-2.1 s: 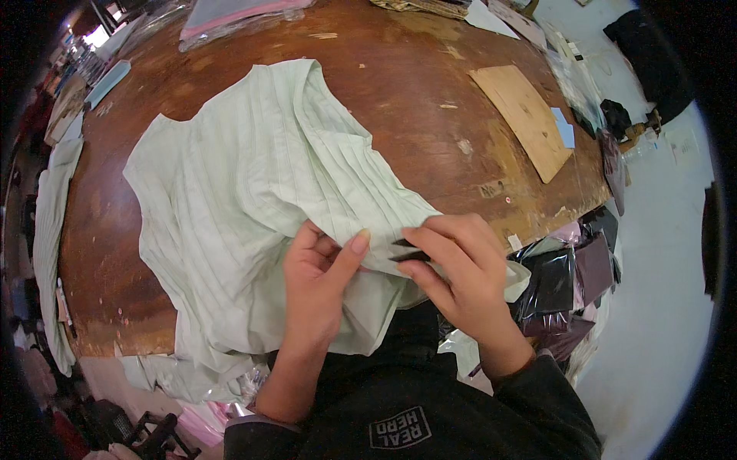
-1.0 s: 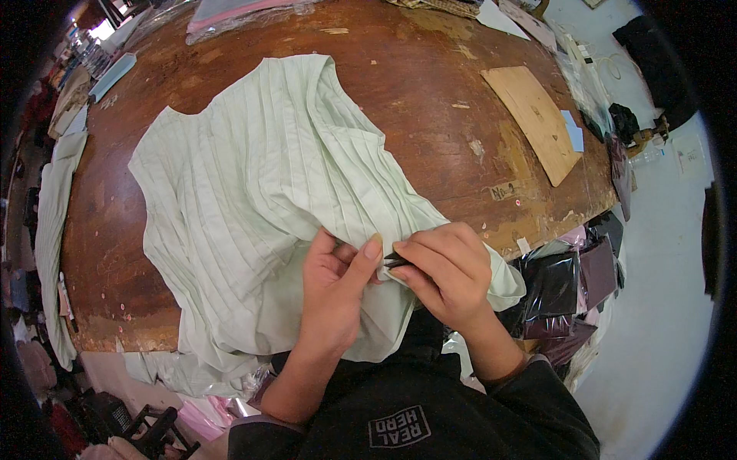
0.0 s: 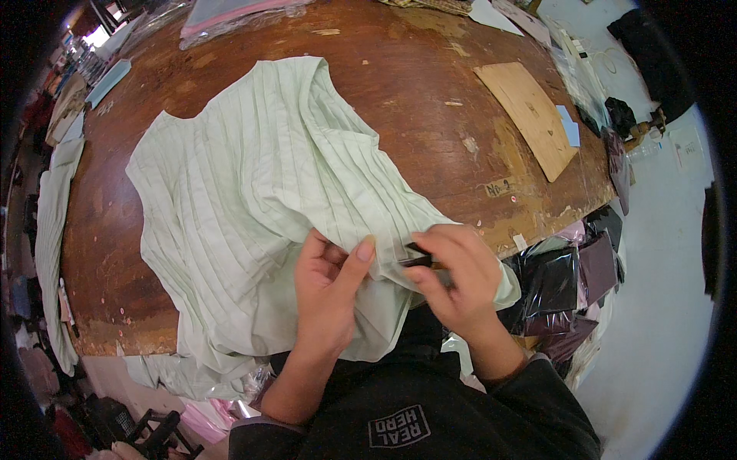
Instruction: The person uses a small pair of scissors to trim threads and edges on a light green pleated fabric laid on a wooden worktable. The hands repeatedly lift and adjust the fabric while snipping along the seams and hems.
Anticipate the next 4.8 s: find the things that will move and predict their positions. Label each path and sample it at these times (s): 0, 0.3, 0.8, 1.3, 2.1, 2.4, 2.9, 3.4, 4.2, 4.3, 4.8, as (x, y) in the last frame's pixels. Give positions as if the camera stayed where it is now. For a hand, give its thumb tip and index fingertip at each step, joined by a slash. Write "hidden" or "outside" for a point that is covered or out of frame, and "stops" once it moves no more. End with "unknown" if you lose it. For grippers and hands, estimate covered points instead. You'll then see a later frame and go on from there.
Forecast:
yellow-handled thread snips: (421, 256) (421, 319) (461, 297) (414, 319) (418, 301) (419, 300) (417, 296) (409, 285) (427, 294) (435, 283) (451, 319)
left hand: (369, 236)/(353, 212) (375, 242)/(364, 243) (381, 249)/(364, 258) (379, 252)/(363, 259) (382, 255)/(373, 254) stops
right hand: (407, 269)/(419, 242) (423, 309)/(400, 290) (483, 288)/(451, 267) (425, 304)/(402, 288) (421, 277)/(399, 280) (417, 279)/(401, 280) (414, 278)/(401, 280) (410, 281)/(402, 281) (421, 304)/(417, 280) (424, 294)/(424, 268) (419, 281)/(423, 272)

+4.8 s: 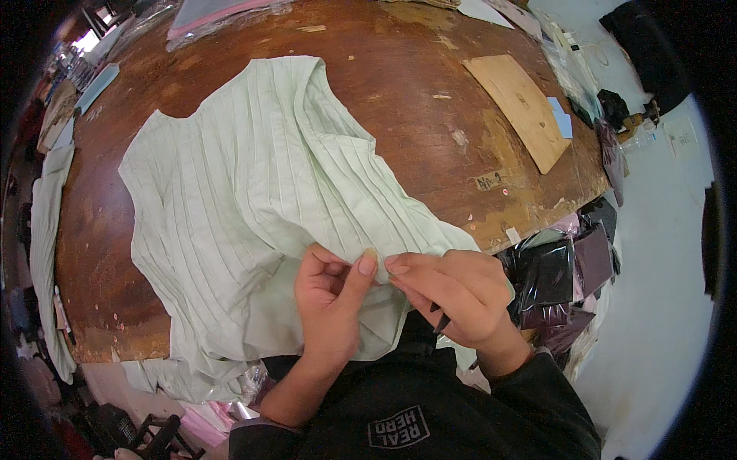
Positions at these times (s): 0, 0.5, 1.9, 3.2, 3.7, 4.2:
yellow-handled thread snips: (441, 317) (438, 311) (400, 268) (414, 314) (414, 316) (440, 321)
left hand: (367, 255)/(349, 253) (368, 255)/(352, 256) (368, 252)/(359, 243) (374, 260)/(361, 259) (374, 262)/(360, 261) (362, 256)/(354, 238)
right hand: (407, 279)/(409, 270) (408, 275)/(404, 260) (406, 278)/(407, 256) (408, 293)/(393, 292) (405, 300)/(393, 295) (417, 336)/(414, 298)

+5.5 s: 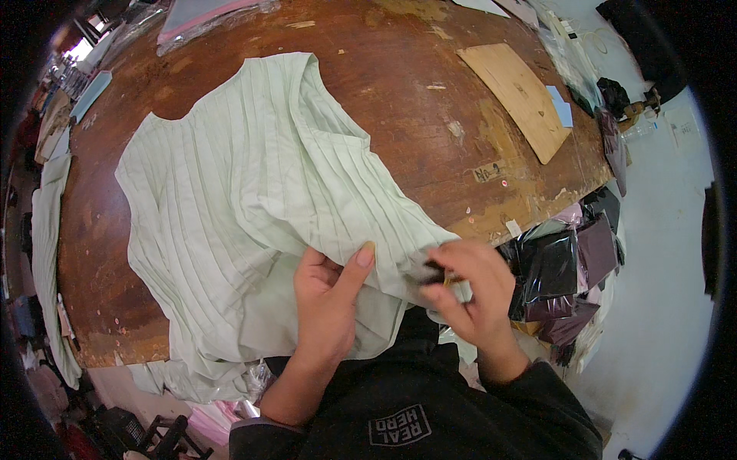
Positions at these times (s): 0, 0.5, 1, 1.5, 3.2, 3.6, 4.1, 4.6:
yellow-handled thread snips: (439, 275) (418, 321) (419, 314) (415, 309) (405, 271) (405, 265) (401, 266) (393, 268)
right hand: (421, 294)/(429, 258) (407, 309)/(392, 297) (412, 291)/(393, 291) (406, 286)/(391, 290) (409, 284)/(412, 256) (409, 279)/(414, 249) (406, 279)/(410, 253) (411, 280)/(411, 257)

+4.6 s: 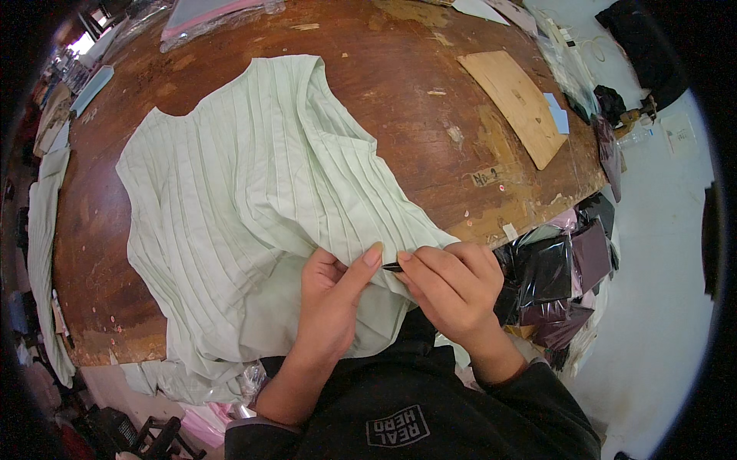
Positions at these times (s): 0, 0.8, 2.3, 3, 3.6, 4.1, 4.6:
yellow-handled thread snips: (395, 268) (383, 354) (406, 271) (404, 273) (423, 312) (423, 309) (418, 300)
left hand: (373, 248)/(370, 229) (362, 248)/(364, 221) (385, 251)/(377, 226) (384, 249)/(379, 226) (389, 258)/(382, 235) stops
right hand: (412, 280)/(412, 257) (387, 353)/(381, 330) (409, 281)/(416, 259) (409, 281)/(417, 260) (422, 291)/(396, 293) (419, 288)/(400, 291) (412, 285)/(401, 287)

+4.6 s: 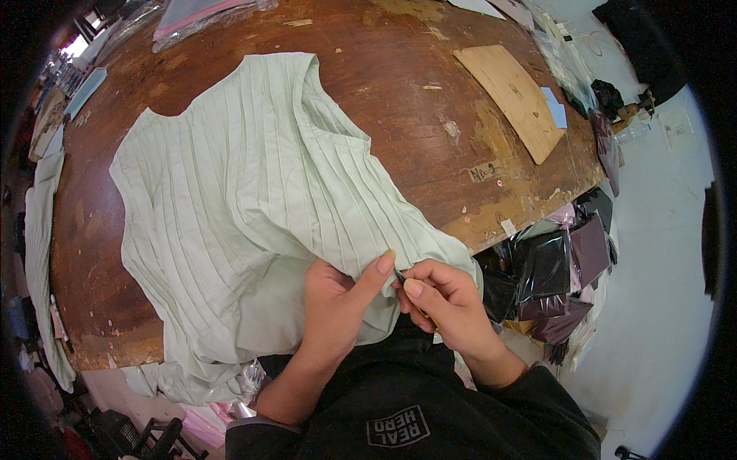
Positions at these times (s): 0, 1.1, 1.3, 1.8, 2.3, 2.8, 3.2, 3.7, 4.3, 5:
yellow-handled thread snips: (416, 299) (409, 331) (430, 295) (425, 267) (422, 272) (410, 274) (407, 274) (428, 327) (423, 314) (420, 310)
right hand: (410, 284)/(398, 286) (391, 337)/(391, 308) (418, 308)/(432, 276) (424, 279)/(432, 253) (417, 284)/(427, 255) (413, 284)/(419, 260) (415, 282)/(419, 264) (425, 313)/(406, 296) (418, 298)/(401, 289) (412, 295)/(402, 287)

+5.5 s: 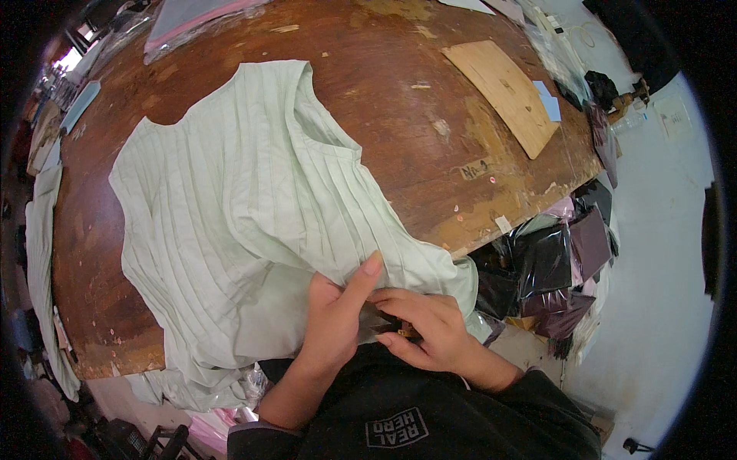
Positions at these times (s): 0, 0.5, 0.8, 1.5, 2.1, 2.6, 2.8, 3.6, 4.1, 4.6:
yellow-handled thread snips: (404, 329) (440, 267) (418, 269) (407, 275) (401, 278) (445, 273) (443, 305) (423, 318) (416, 310) (431, 321)
left hand: (378, 262)/(373, 238) (385, 261)/(368, 230) (384, 261)/(365, 228) (381, 268)/(361, 227) (384, 269)/(365, 229) (384, 267)/(361, 228) (386, 266)/(364, 232) (388, 265)/(376, 245) (388, 265)/(373, 245) (382, 266)/(364, 234)
right hand: (381, 340)/(385, 309) (426, 283)/(440, 253) (419, 282)/(426, 254) (411, 287)/(415, 260) (415, 286)/(415, 266) (426, 288)/(444, 256) (434, 321)/(434, 286) (416, 303)/(400, 293) (408, 300)/(399, 295) (413, 328)/(418, 291)

